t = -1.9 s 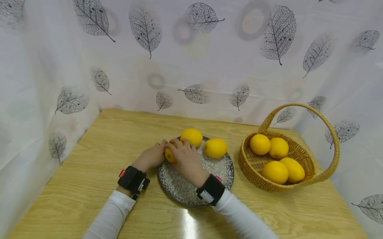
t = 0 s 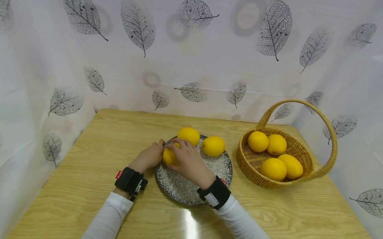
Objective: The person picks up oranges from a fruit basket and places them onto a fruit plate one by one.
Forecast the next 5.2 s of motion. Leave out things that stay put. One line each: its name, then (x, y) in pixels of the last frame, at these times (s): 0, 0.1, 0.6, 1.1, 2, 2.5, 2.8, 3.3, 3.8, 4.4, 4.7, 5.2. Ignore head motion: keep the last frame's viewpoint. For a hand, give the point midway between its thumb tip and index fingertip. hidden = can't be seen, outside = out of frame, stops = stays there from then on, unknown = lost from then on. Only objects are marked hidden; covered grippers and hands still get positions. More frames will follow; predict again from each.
yellow orange: (258, 141) (258, 141) (258, 141) (258, 141) (258, 141) (258, 141) (258, 141) (256, 143) (255, 144) (251, 147) stops
right hand: (167, 157) (167, 157) (167, 157) (166, 158) (217, 128) (248, 122) (252, 127) (255, 135) (253, 136) (247, 142) stops

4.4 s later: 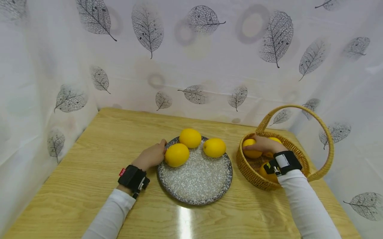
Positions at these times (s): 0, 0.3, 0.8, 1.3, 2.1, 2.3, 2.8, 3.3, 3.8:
yellow orange: (252, 149) (252, 149) (252, 149) (252, 146) (239, 141) (232, 141) (213, 147) (201, 148) (197, 152)
right hand: (247, 144) (247, 145) (247, 145) (247, 142) (236, 139) (229, 139) (209, 145) (196, 148) (192, 153)

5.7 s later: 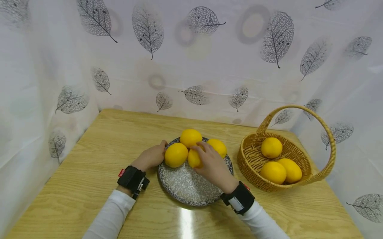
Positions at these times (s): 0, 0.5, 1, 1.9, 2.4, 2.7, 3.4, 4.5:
right hand: (192, 159) (192, 159) (193, 159) (228, 140) (255, 136) (262, 136) (265, 143) (262, 148)

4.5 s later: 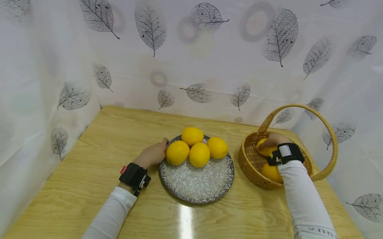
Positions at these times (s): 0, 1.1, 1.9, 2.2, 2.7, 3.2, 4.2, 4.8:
yellow orange: (267, 147) (264, 147) (263, 144) (262, 142) (259, 141) (254, 142) (224, 154) (201, 167)
right hand: (264, 147) (260, 142) (259, 139) (259, 139) (256, 137) (253, 139) (221, 152) (197, 165)

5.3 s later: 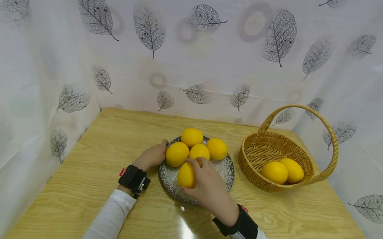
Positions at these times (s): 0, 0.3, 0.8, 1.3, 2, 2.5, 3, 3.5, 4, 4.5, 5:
yellow orange: (187, 175) (185, 176) (183, 177) stops
right hand: (184, 175) (182, 175) (179, 176) (176, 179) stops

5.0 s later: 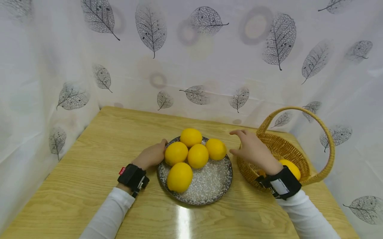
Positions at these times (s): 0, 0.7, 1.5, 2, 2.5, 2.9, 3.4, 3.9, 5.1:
yellow orange: (291, 170) hidden hidden hidden (280, 168) (274, 164) (272, 161) (273, 159) (272, 152)
yellow orange: (272, 173) (272, 173) (272, 173) (272, 173) (267, 170) (256, 165) stops
right hand: (230, 142) (259, 140) (275, 155) (277, 160) (275, 160) (267, 153) (269, 152) (269, 152) (270, 148)

